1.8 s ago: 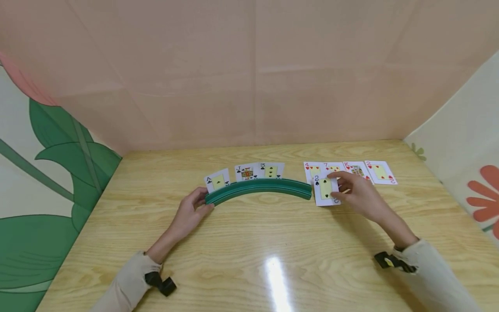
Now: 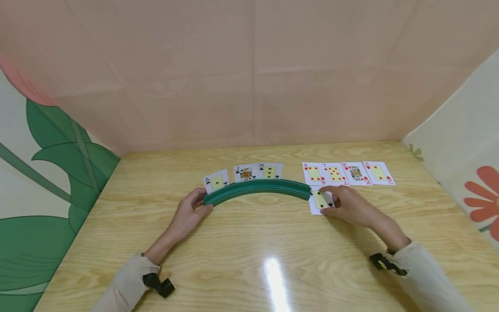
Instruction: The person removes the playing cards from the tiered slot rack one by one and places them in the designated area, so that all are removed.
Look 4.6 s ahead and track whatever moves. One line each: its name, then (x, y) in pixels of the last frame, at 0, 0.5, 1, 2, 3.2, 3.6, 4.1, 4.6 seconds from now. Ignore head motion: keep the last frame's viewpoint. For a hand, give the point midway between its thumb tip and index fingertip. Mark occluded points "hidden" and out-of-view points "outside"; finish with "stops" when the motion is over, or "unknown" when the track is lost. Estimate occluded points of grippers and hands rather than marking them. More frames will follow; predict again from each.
right hand: (329, 201) (329, 202) (331, 207) (314, 184) (280, 169) (282, 171) stops

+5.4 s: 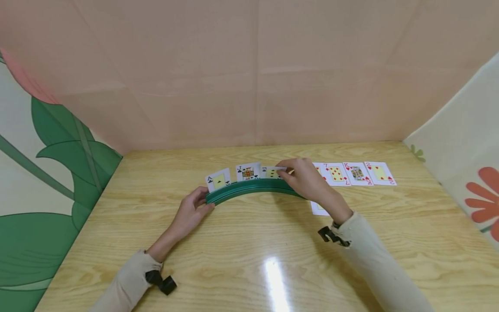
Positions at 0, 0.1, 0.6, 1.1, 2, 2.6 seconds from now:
three of spades card: (272, 173) (272, 173) (275, 170) (277, 166) (277, 161) (288, 169)
right hand: (285, 171) (285, 171) (288, 167) (289, 159) (291, 157) (301, 164)

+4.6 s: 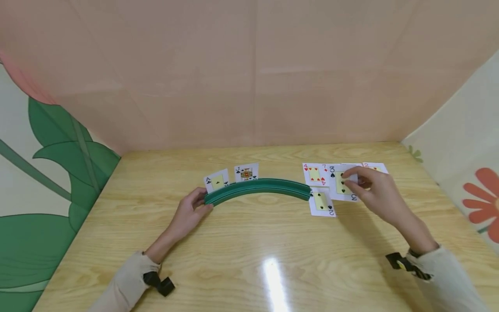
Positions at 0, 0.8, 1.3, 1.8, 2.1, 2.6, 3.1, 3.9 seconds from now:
three of spades card: (343, 182) (347, 192) (348, 198) (346, 201) stops
right hand: (354, 181) (356, 189) (355, 193) (352, 196) (350, 197) stops

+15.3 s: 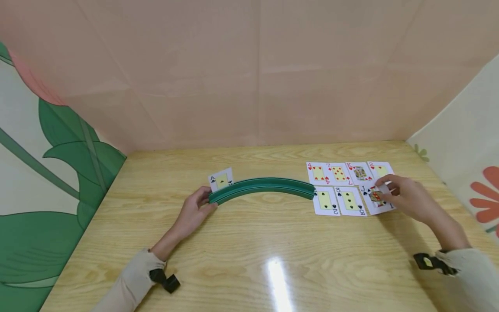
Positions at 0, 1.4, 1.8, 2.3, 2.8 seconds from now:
right hand: (386, 192) (379, 200) (379, 201) (379, 200) (381, 193)

